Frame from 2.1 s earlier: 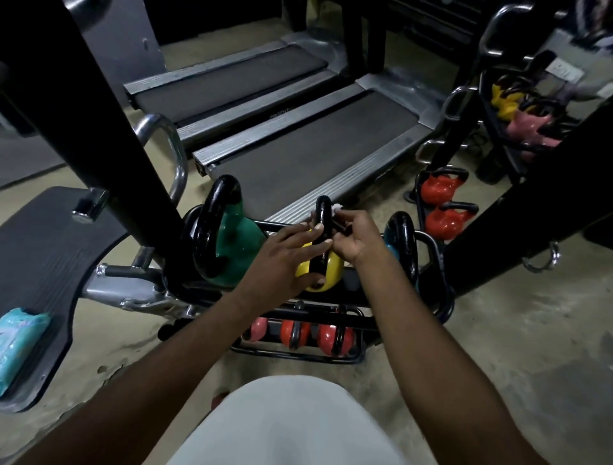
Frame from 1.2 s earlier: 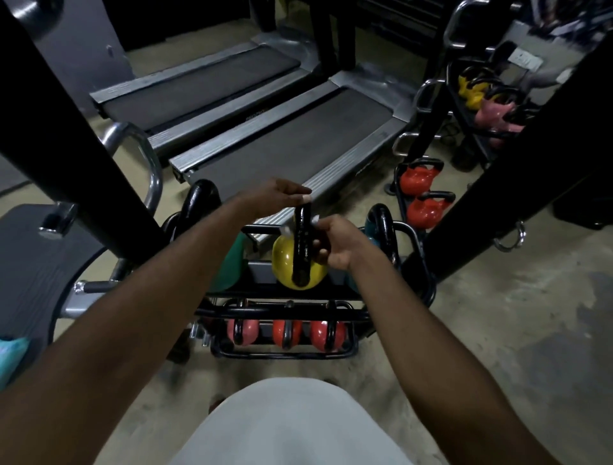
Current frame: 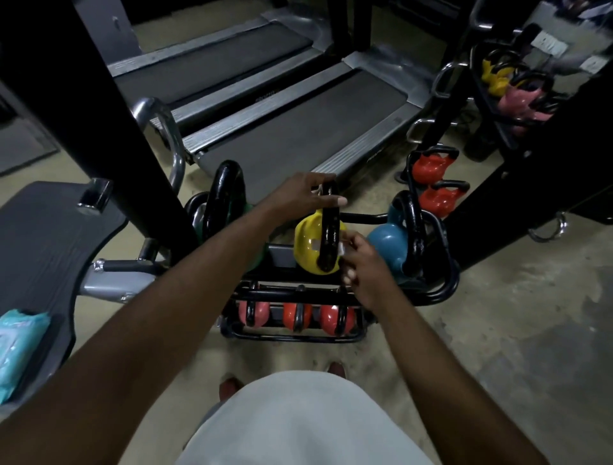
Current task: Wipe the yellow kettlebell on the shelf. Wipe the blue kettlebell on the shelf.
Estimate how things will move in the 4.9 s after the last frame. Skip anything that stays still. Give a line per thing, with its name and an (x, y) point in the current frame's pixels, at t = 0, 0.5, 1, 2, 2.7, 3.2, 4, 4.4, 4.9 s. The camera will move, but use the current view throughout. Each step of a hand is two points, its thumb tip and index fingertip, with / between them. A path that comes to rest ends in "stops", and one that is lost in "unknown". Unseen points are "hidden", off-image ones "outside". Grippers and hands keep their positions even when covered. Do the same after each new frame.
small white wipe: (341, 249) (337, 259) hidden hidden (428, 263) (424, 254) (420, 226) (423, 221) (426, 216)
left hand: (343, 201)/(334, 179) (343, 200)/(335, 177) (342, 200)/(336, 176) (421, 211)/(417, 198) (421, 212)/(418, 198) (423, 213)/(421, 198) (414, 296)/(417, 263) (412, 319)/(424, 268) (416, 273)/(424, 248)
right hand: (337, 251)/(332, 241) (341, 258)/(338, 253) (318, 269)/(318, 271) (404, 281)/(399, 274) (430, 268)/(426, 258) (423, 267)/(423, 257) (427, 229)/(409, 225) (406, 229)/(400, 229) (429, 219)/(420, 213)

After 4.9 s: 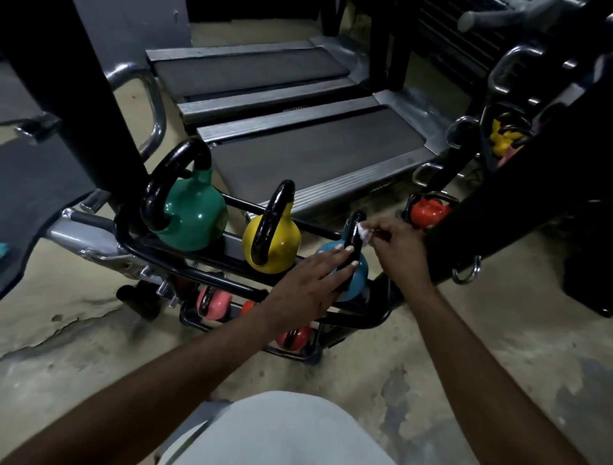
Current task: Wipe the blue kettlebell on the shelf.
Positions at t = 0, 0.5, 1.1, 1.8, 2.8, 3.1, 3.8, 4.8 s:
small white wipe: (364, 233) hidden hidden (369, 216) (368, 213) (347, 213) hidden hidden
left hand: (340, 286)/(352, 263) (339, 286)/(354, 259) (336, 291)/(358, 262) (343, 284)/(354, 249) (343, 287)/(353, 251) (343, 285)/(356, 249) (340, 286)/(349, 250) (339, 281)/(351, 267)
right hand: (366, 237)/(359, 229) (356, 217)/(343, 217) (351, 213)/(348, 214) (365, 223)/(363, 215) (364, 211)/(364, 211) (335, 208)/(347, 208) (344, 217)/(347, 206) (363, 230)/(360, 225)

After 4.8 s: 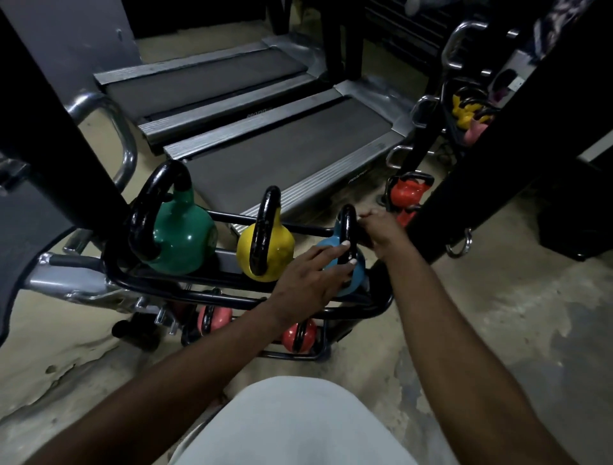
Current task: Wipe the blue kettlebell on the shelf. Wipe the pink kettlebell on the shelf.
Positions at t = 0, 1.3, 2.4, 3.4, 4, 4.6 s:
small white wipe: hidden (359, 269) (289, 342) (209, 345) (202, 330) (204, 332)
left hand: (342, 276)/(351, 261) (358, 225)/(348, 210) (259, 329)/(276, 312) (197, 317)/(203, 303) (216, 298)/(218, 291) (216, 299)/(217, 293)
right hand: (355, 222)/(351, 219) (355, 273)/(356, 270) (289, 351)/(293, 338) (208, 346)/(210, 336) (203, 331)/(205, 330) (205, 335)/(204, 332)

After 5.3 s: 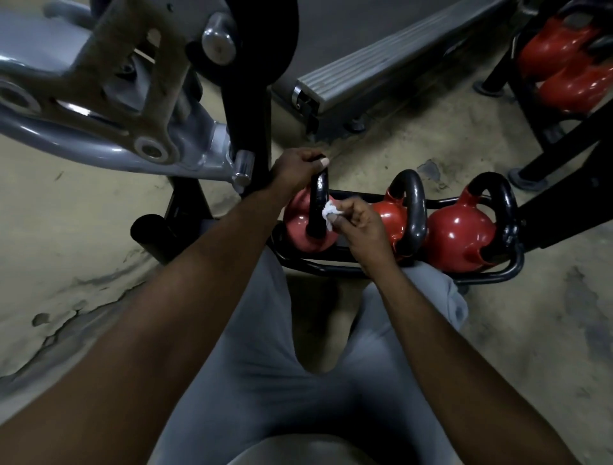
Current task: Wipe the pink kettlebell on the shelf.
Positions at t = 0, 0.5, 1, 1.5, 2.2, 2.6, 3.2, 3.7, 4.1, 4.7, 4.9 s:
small white wipe: (330, 212) (330, 209) (313, 195) (311, 186) (326, 180) (321, 167) hidden hidden hidden hidden (330, 163)
left hand: (327, 165)/(322, 155) (311, 174)/(309, 157) (322, 261)/(321, 214) (316, 266)/(319, 224) (326, 227)/(326, 202) (321, 227)/(326, 201) stops
right hand: (329, 219)/(330, 215) (330, 211)/(330, 213) (313, 198)/(312, 193) (311, 183)/(316, 180) (331, 183)/(323, 173) (322, 172)/(321, 168) (313, 164)/(309, 164) (321, 151)/(313, 151) (313, 154)/(305, 166) (337, 169)/(323, 159) (329, 174)/(321, 170)

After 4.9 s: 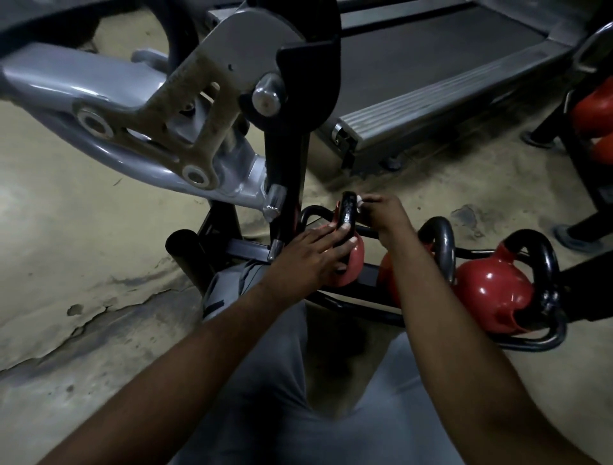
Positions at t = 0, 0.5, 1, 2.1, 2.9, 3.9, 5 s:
small white wipe: (359, 201) (337, 199) hidden (358, 218) (358, 223) (341, 248) (426, 289)
left hand: (341, 265)/(350, 239) (342, 264)/(351, 239) (341, 263)/(351, 240) (325, 277)/(339, 262) (350, 206)/(352, 193) (354, 207)/(354, 197) (413, 229)/(419, 221)
right hand: (358, 212)/(350, 207) (355, 210)/(339, 216) (356, 209)/(353, 212) (358, 226)/(345, 220) (353, 227)/(349, 218) (338, 256)/(341, 243) (415, 290)/(422, 276)

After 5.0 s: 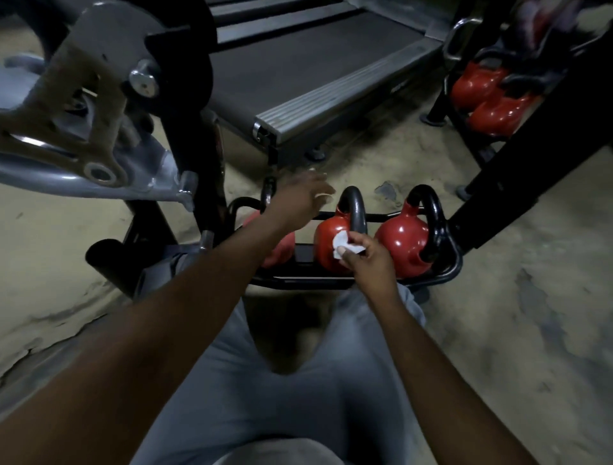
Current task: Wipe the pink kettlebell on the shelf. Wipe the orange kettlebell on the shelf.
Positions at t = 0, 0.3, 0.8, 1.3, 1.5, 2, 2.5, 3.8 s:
small white wipe: (345, 245) (347, 237) (356, 241) (370, 248) (363, 258) (363, 255) (371, 239) (365, 227)
left hand: (325, 197)/(330, 191) (351, 210)/(359, 201) (347, 215)/(358, 201) (354, 214)/(359, 197) (355, 213)/(360, 199) (358, 210)/(359, 202) (358, 218)/(357, 202) (354, 198)/(359, 193)
right hand: (336, 248)/(341, 237) (352, 244)/(351, 234) (363, 247)/(365, 236) (368, 247)/(355, 240) (359, 259)/(354, 253) (366, 263)/(366, 251) (374, 245)/(366, 236) (368, 228)/(366, 226)

